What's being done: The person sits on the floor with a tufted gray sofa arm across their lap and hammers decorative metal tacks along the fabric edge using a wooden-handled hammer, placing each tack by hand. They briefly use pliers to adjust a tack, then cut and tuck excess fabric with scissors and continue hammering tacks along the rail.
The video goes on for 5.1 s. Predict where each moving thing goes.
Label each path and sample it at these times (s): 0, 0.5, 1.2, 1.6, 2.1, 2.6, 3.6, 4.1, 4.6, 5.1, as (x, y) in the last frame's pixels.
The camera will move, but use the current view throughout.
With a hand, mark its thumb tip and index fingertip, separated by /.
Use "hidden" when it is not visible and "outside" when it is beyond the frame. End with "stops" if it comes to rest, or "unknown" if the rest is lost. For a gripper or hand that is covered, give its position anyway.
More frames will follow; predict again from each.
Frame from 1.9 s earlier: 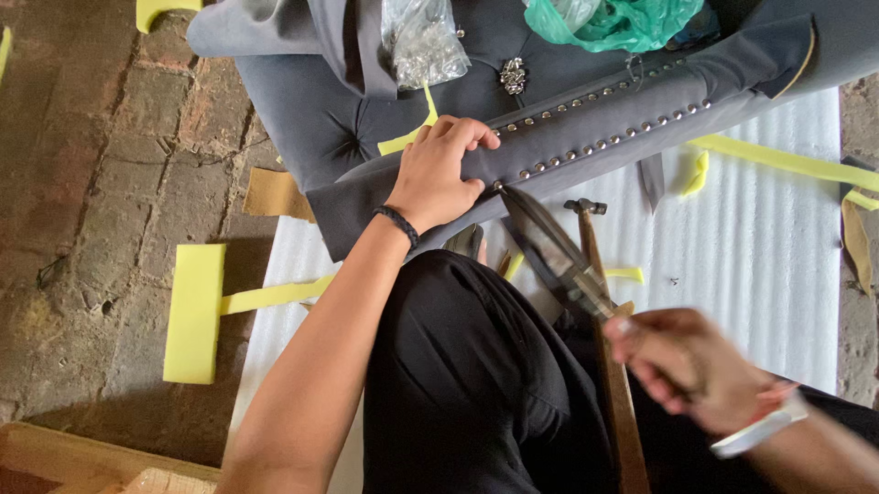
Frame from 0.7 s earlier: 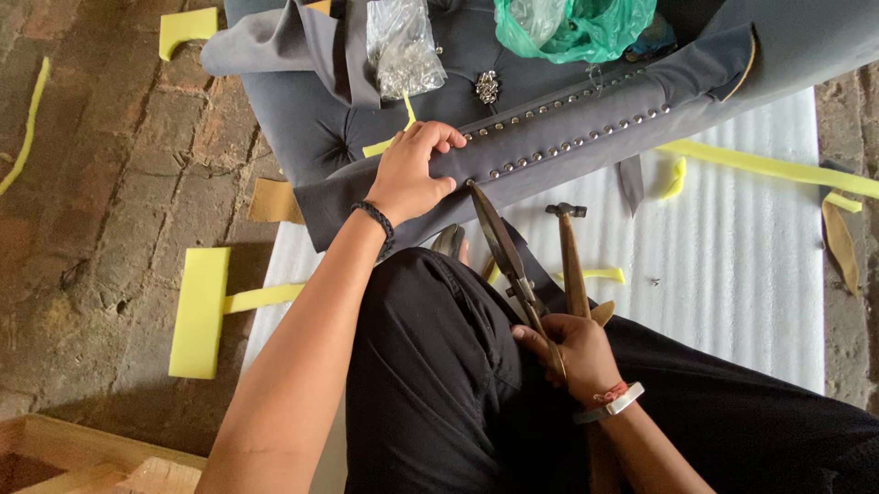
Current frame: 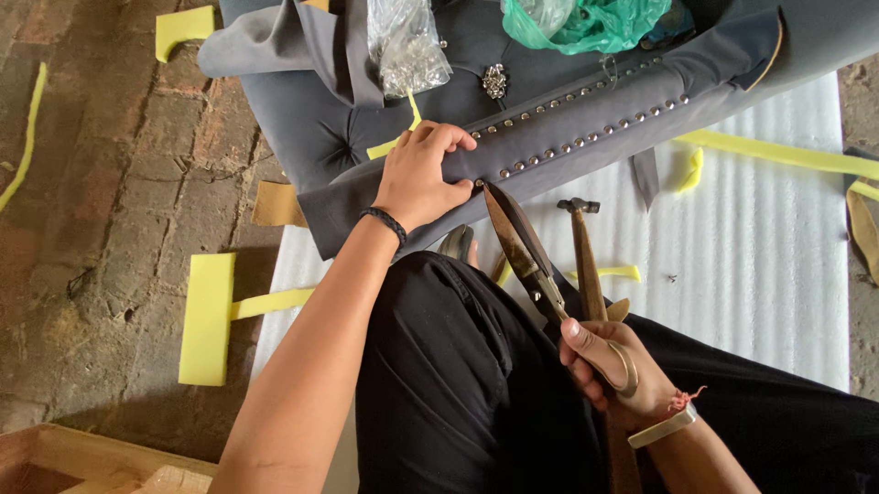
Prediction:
large metal scissors with brass handles: (548, 288) (590, 253) (568, 270) (566, 259) (552, 288) (551, 293) (565, 280) (542, 275) (575, 288) (716, 243)
left hand: (464, 184)/(468, 148) (461, 184)/(470, 145) (449, 189)/(461, 143) (449, 191)/(457, 142) (451, 188)/(461, 143) (448, 188)/(464, 146) (453, 184)/(466, 139) (452, 179)/(466, 136) (466, 194)/(473, 166) (468, 188)/(464, 175)
right hand: (566, 321)/(572, 363) (611, 293)/(645, 316) (603, 300)/(616, 337) (572, 307)/(594, 304) (591, 319)/(592, 363) (604, 319)/(592, 366) (623, 299)/(616, 345) (548, 322)/(568, 340) (581, 341)/(603, 357) (726, 289)/(759, 279)

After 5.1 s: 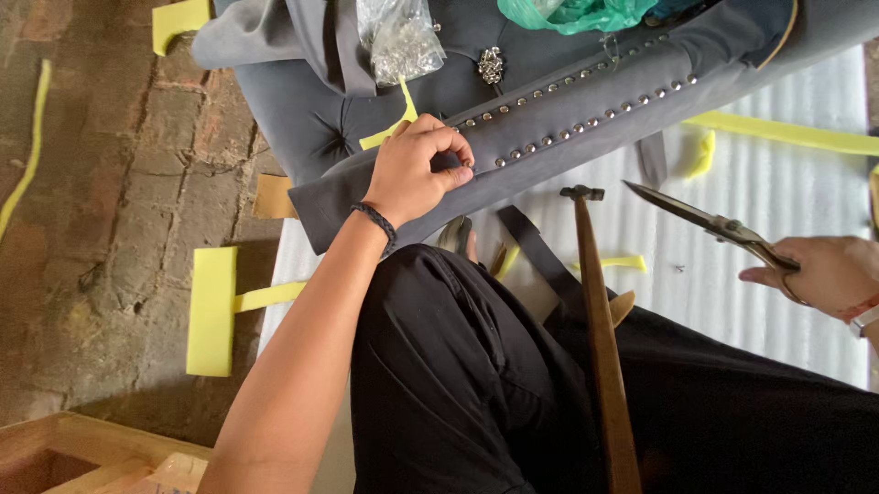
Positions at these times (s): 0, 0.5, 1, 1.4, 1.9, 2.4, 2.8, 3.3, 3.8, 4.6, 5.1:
large metal scissors with brass handles: (728, 231) (704, 233) stops
wooden-handled hammer: (604, 336) (604, 336) (604, 345) (619, 315) (579, 310) (592, 309) (595, 299) (597, 301) (597, 315) (598, 302) (595, 305)
silver dome-headed tack: (470, 166) (478, 165) (481, 163) (482, 162) stops
left hand: (467, 178)/(463, 164) (471, 175)/(467, 161) (473, 168)/(471, 157) (479, 167)/(474, 158) (485, 168)/(478, 153) (485, 166)/(486, 151) (485, 162)/(486, 153) (479, 167)/(477, 144) (478, 164)/(477, 155) (486, 163)/(486, 151) (485, 165)/(486, 151)
right hand: (738, 277)/(774, 267) (680, 281)/(688, 262) (571, 331)/(601, 292) (625, 344)/(594, 321) (588, 330)/(591, 347) (594, 317)/(608, 325) (598, 311)/(614, 326) (596, 315)/(601, 334) (590, 321)/(593, 328) (598, 316)/(608, 325) (595, 308)/(612, 333)

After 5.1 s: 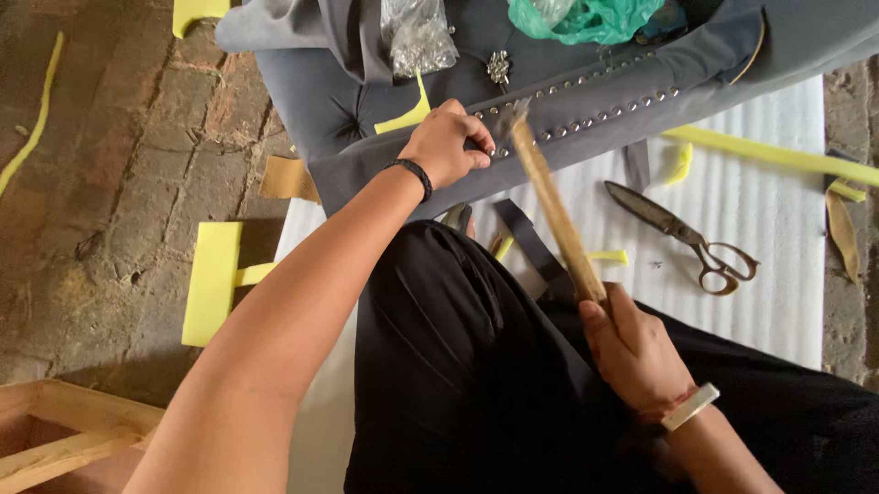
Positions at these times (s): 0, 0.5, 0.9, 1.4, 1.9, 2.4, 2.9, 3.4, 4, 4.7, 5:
large metal scissors with brass handles: (684, 233) (684, 233) (684, 233) (684, 233) (684, 233) (684, 233) (684, 233) (684, 233) (683, 236) (645, 308) (542, 280)
wooden-handled hammer: (585, 281) (587, 281) (585, 277) (598, 282) (589, 281) (624, 235) (630, 232) (628, 203) (566, 321) stops
left hand: (485, 164)/(486, 150) (480, 169)/(484, 146) (481, 171)/(484, 146) (469, 179)/(462, 163) (471, 177)/(466, 161) (467, 176)/(467, 144) (469, 175)/(470, 144) (471, 174)/(471, 142) (462, 171)/(459, 139) (467, 173)/(471, 162) (470, 170)/(472, 164)
right hand: (583, 297)/(597, 322) (578, 304)/(593, 328) (587, 297)/(595, 305) (600, 306)/(604, 318) (582, 308)/(586, 298) (609, 246)/(624, 238) (617, 244)/(635, 246) (617, 244)/(635, 229) (686, 263)/(695, 249) (642, 337)/(645, 355) (550, 313)/(554, 348)

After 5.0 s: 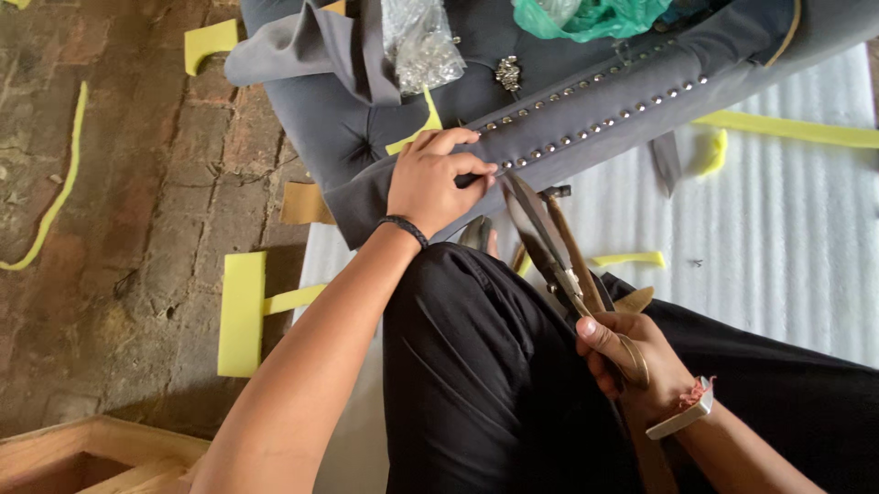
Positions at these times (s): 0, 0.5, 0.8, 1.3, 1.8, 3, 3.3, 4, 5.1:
large metal scissors with brass handles: (570, 285) (567, 278) (562, 275) (554, 274) (547, 253) (676, 213) (677, 209) (686, 202) (686, 202)
wooden-handled hammer: (604, 329) (604, 329) (604, 329) (604, 329) (604, 329) (604, 329) (604, 329) (617, 310) (683, 346)
silver dome-headed tack: (505, 166) (505, 166) (505, 166) (507, 163) (488, 128) hidden hidden hidden hidden
silver dome-headed tack: hidden hidden hidden hidden hidden hidden (486, 62) (497, 82) (577, 260)
left hand: (486, 179)/(488, 172) (486, 178)/(486, 176) (484, 178)/(485, 175) (481, 179)/(482, 176) (477, 179)/(480, 173) (501, 62)/(500, 52) (486, 55)/(481, 55) (502, 83)/(499, 75) (572, 268)/(565, 262)
right hand: (582, 320)/(589, 355) (581, 310)/(585, 345) (576, 307)/(575, 338) (580, 299)/(569, 338) (533, 295)/(552, 313) (701, 258)/(706, 230) (694, 252)/(701, 218) (579, 301)/(579, 300) (596, 237)/(580, 245)

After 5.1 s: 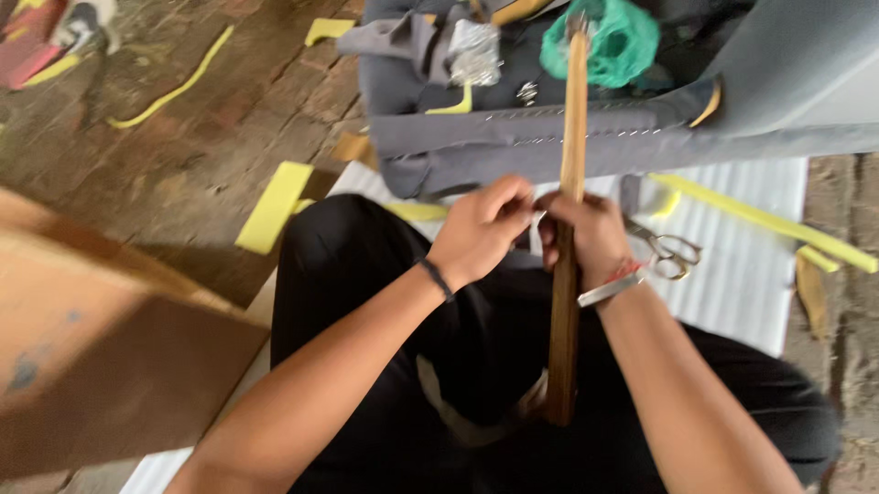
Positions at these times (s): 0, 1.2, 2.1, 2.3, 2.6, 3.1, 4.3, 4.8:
wooden-handled hammer: (570, 220) (543, 170) (532, 174) (553, 240) (551, 265) (545, 242) (552, 238) (554, 249)
silver dome-headed tack: (533, 207) (504, 143) (510, 141) (509, 145) stops
left hand: (527, 213)/(524, 207) (504, 177)/(502, 168) (515, 172)/(515, 168) (520, 171)/(518, 173) (516, 166)/(516, 170) (511, 172)/(506, 165) (518, 176)/(513, 147) (515, 183)/(513, 155)
right hand: (552, 201)/(542, 212) (532, 169)/(534, 182) (520, 181)/(531, 177) (552, 273)/(559, 259) (532, 327)/(551, 294) (529, 292)/(554, 256) (552, 257)/(543, 272) (558, 261)/(553, 277)

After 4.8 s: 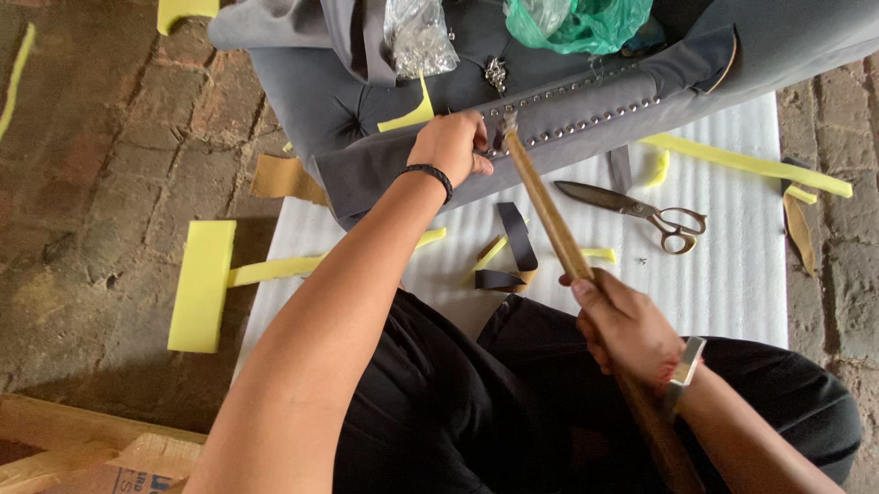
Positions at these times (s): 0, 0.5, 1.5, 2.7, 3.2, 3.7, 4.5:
wooden-handled hammer: (586, 288) (624, 246) (578, 337) (536, 336) stops
gray fabric strip with studs: (533, 118) (533, 118) (533, 121) (510, 122) (515, 124) (524, 126) (524, 127)
left hand: (487, 172)/(478, 139) (474, 182)/(459, 134) (433, 136)/(419, 119) (383, 156)/(361, 133) (365, 187)/(361, 157) (394, 176)/(405, 163) (392, 214)/(405, 206)
right hand: (577, 280)/(566, 288) (624, 268)/(590, 263) (556, 339)/(574, 309) (439, 180)/(436, 175) (442, 195)/(444, 209) (472, 200)/(477, 225) (646, 249)/(661, 247)

